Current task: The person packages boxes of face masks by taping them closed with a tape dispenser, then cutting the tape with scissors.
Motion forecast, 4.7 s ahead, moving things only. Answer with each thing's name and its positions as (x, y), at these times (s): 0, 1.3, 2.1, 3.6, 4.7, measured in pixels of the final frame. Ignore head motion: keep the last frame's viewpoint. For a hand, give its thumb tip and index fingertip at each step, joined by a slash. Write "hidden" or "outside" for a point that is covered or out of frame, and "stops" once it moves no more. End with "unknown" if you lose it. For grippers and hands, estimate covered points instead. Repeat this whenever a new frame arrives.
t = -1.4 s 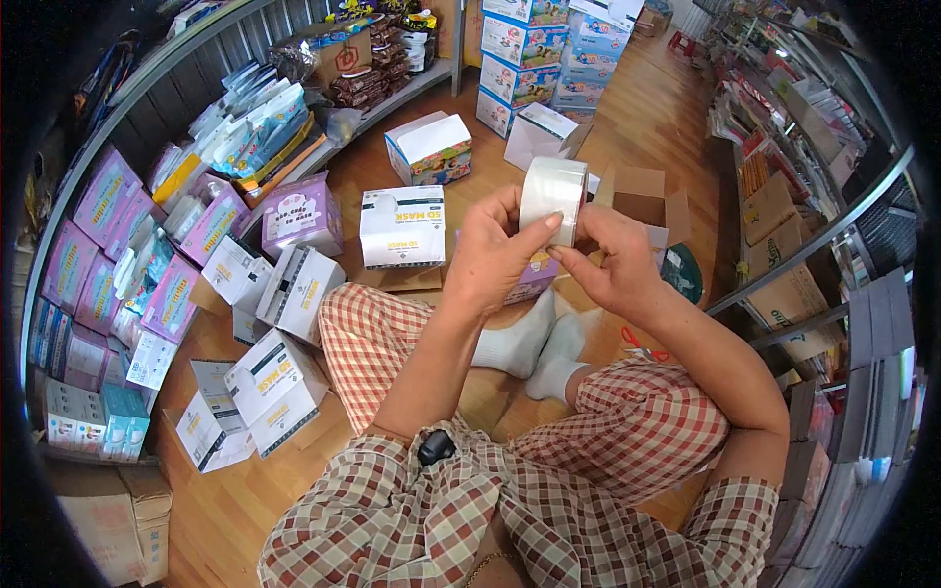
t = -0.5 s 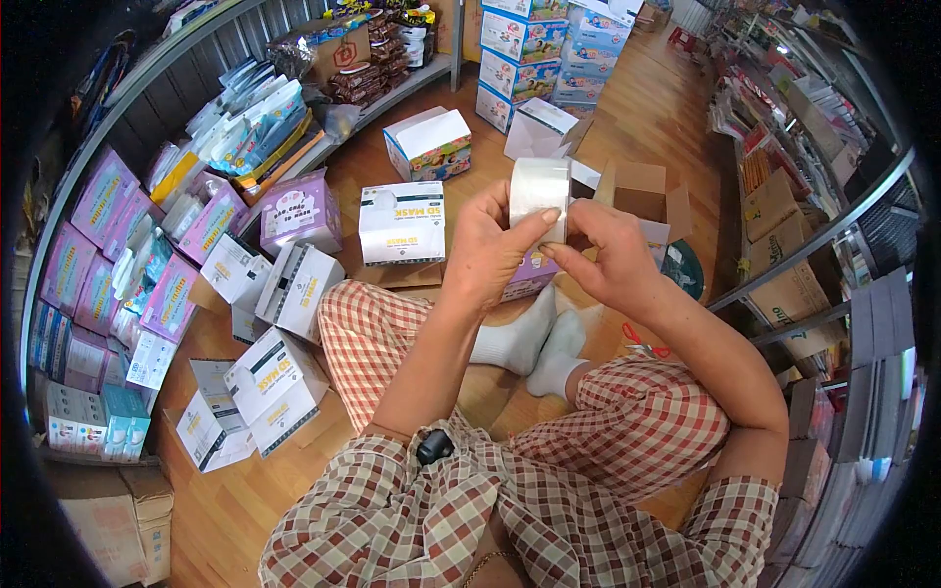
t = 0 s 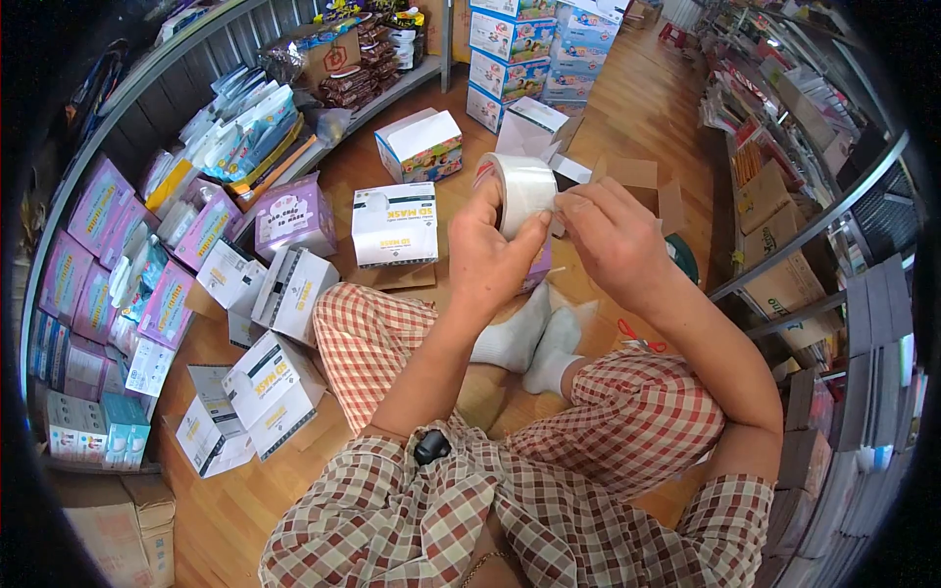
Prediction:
clear packing tape roll: (518, 194) (522, 223) (533, 253) (550, 258) (599, 317)
purple face mask box: (532, 265) (532, 265) (532, 265) (532, 265) (509, 258)
left hand: (539, 216)/(529, 187) (537, 249)/(529, 224) (541, 274)/(543, 243) (534, 292)/(546, 232) (486, 307)/(484, 299)
right hand: (571, 227)/(567, 204) (561, 234)/(563, 219) (563, 240)/(568, 229) (616, 252)/(599, 238) (614, 308)/(601, 297)

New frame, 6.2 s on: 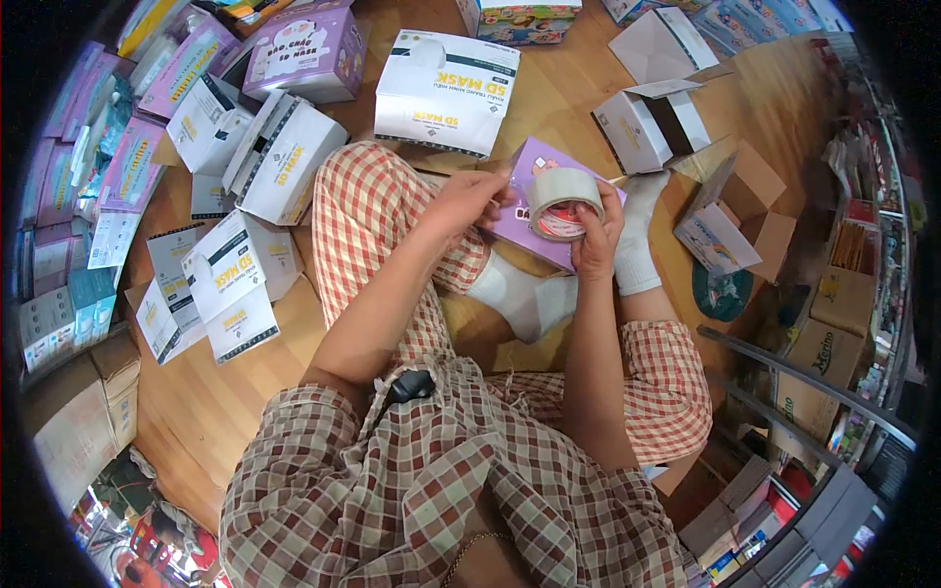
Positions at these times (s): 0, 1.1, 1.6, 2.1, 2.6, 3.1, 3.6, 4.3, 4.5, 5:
clear packing tape roll: (563, 204) (560, 209) (553, 204) (546, 200) (556, 194) (558, 188) (550, 185) (619, 236) (639, 248) (655, 261)
left hand: (503, 171)/(509, 191) (515, 204)/(519, 200) (514, 183)/(511, 177) (507, 174)/(507, 171) (508, 176)/(507, 175) (509, 173)/(508, 171) (503, 188)/(502, 172) (517, 224)/(510, 178) stops
right hand: (579, 205)/(588, 182) (576, 214)/(587, 187) (564, 212)/(583, 183) (549, 233)/(561, 194) (586, 204)/(576, 185) (576, 197)/(574, 169) (564, 192)/(567, 167) (609, 222)/(623, 223) (627, 230)/(649, 232) (642, 244)/(668, 247)

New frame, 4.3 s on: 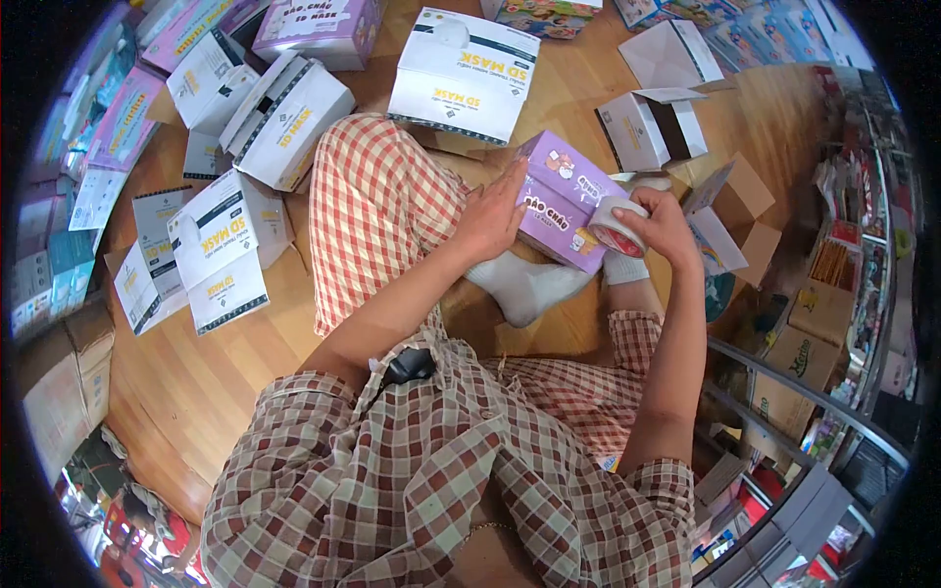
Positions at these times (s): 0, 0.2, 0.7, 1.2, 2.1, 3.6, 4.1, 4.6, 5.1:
clear packing tape roll: (620, 226) (639, 239) (652, 254) (640, 262) (600, 241) stops
purple face mask box: (563, 203) (565, 203) (567, 204) (566, 204) (570, 223) (559, 196) (574, 209) (567, 212) (567, 212)
red-handled scissors: hidden hidden hidden hidden hidden (656, 344) (703, 384) (761, 437) (652, 250)
left hand: (522, 207)/(519, 161) (521, 207)/(520, 162) (524, 206)/(523, 161) (532, 209)/(530, 162) (576, 275)/(618, 241) (612, 221)/(623, 208) (610, 195)/(613, 176) (620, 244)/(615, 225) (618, 239)/(617, 234)
right hand: (614, 212)/(625, 214) (630, 221)/(649, 225) (642, 235)/(664, 241) (633, 241)/(653, 252) (636, 242)/(654, 236) (616, 376)/(616, 375) (728, 198)/(697, 191) (741, 421)/(740, 419) (626, 260)/(633, 264)

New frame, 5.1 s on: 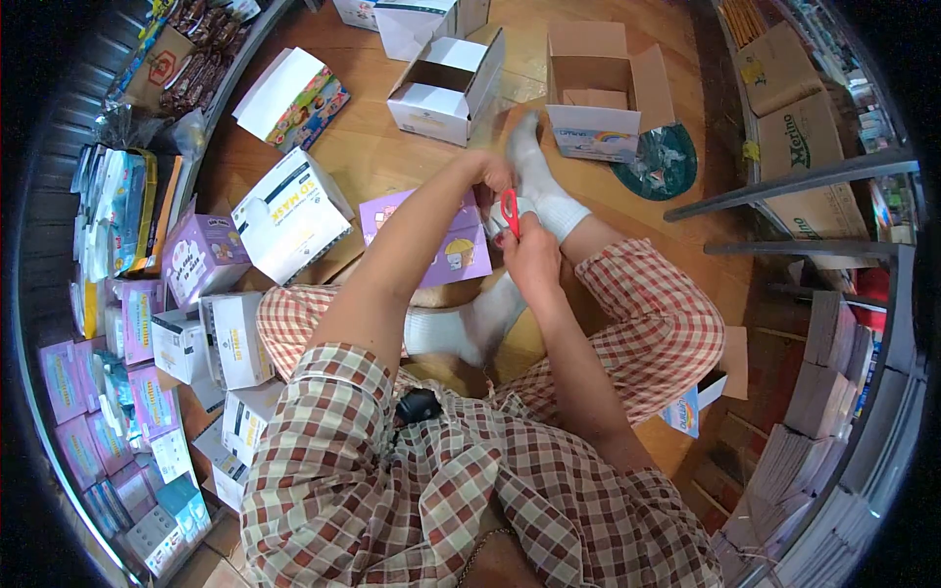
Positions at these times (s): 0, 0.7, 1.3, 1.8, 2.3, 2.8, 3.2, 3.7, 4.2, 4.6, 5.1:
clear packing tape roll: (504, 218) (528, 205) (522, 201) (499, 128) (496, 179) (553, 265) (501, 278) (505, 281) (473, 293) (421, 287) (426, 277)
red-handled scissors: (510, 212) (494, 201) (538, 209) (757, 214) hidden hidden hidden hidden hidden hidden hidden
left hand: (503, 214)/(503, 208) (520, 202)/(513, 199) (523, 190)/(513, 188) (493, 136)/(492, 134) (475, 188)/(480, 184) (522, 273)/(538, 264) (480, 287)/(493, 280) (486, 292)/(500, 286) (451, 302)/(463, 297) (390, 303)/(406, 292) (384, 289)/(403, 280)
right hand: (509, 233)/(521, 228) (500, 220)/(514, 203) (537, 231)/(546, 227) (733, 220)/(734, 220) (636, 234)/(613, 229) (596, 324)/(611, 281) (519, 343)/(521, 295) (517, 319)/(521, 304) (504, 226)/(511, 207) (478, 230)/(489, 206) (449, 312)/(441, 278)

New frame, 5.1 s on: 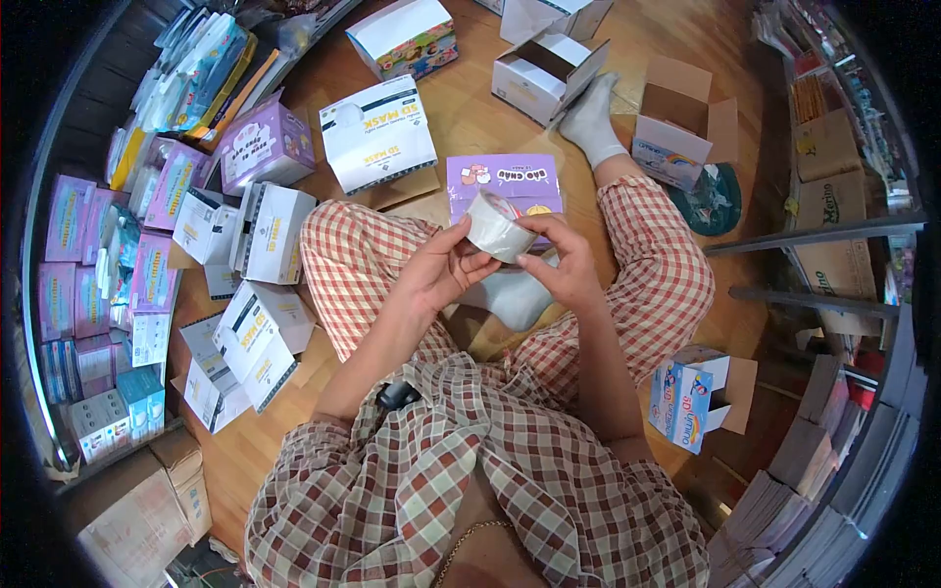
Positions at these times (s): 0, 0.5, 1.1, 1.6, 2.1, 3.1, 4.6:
left hand: (459, 220)/(480, 220) (479, 227)/(494, 231) (508, 242)/(495, 214) (501, 236)/(493, 214) (489, 224)/(491, 217) (496, 219)/(497, 221) (505, 222)/(507, 223)
right hand: (519, 260)/(523, 225) (529, 232)/(531, 228) (526, 236)/(518, 223) (532, 236)/(528, 221) (514, 244)/(517, 229) (533, 253)/(527, 241) (535, 252)/(531, 246)

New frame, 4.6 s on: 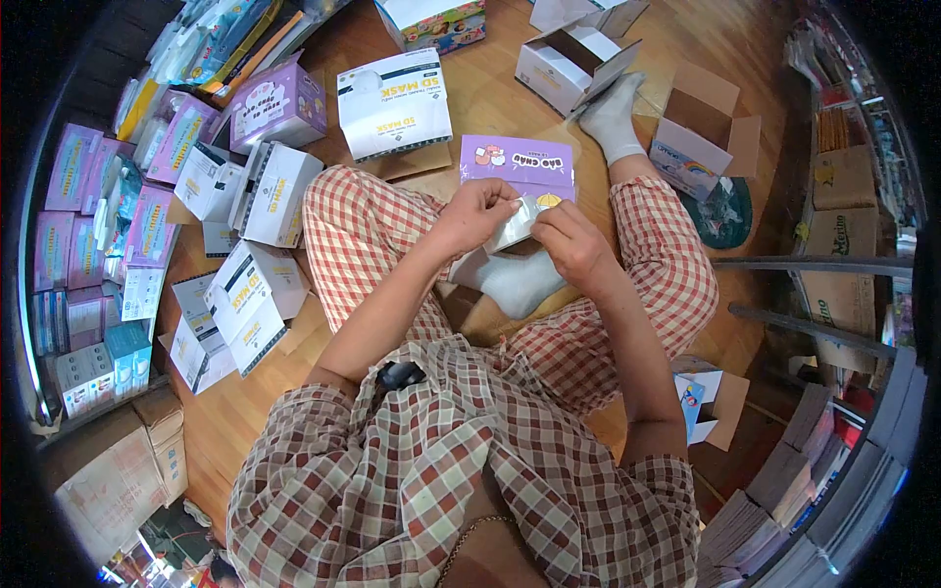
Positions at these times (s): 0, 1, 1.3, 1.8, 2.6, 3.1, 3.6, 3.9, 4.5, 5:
clear packing tape roll: (509, 225) (509, 235) (510, 232) (511, 237) (504, 240) (519, 211) (526, 206) (529, 207) (549, 204) (562, 204)
left hand: (517, 206)/(519, 208) (522, 227)/(523, 216) (519, 238)/(513, 218) (526, 248)/(514, 222) (514, 253)/(517, 223) (519, 224)/(522, 192) (527, 218)/(529, 195) (526, 215)/(526, 200) (539, 211)/(537, 195) (557, 207)/(553, 195)
right hand: (545, 241)/(542, 233) (546, 229)/(549, 230) (541, 233)/(543, 235) (535, 234)/(540, 225) (541, 231)/(541, 234) (555, 200)/(551, 198) (567, 198)/(562, 198) (564, 205)/(569, 202) (589, 208)/(589, 193) (586, 221)/(605, 206)

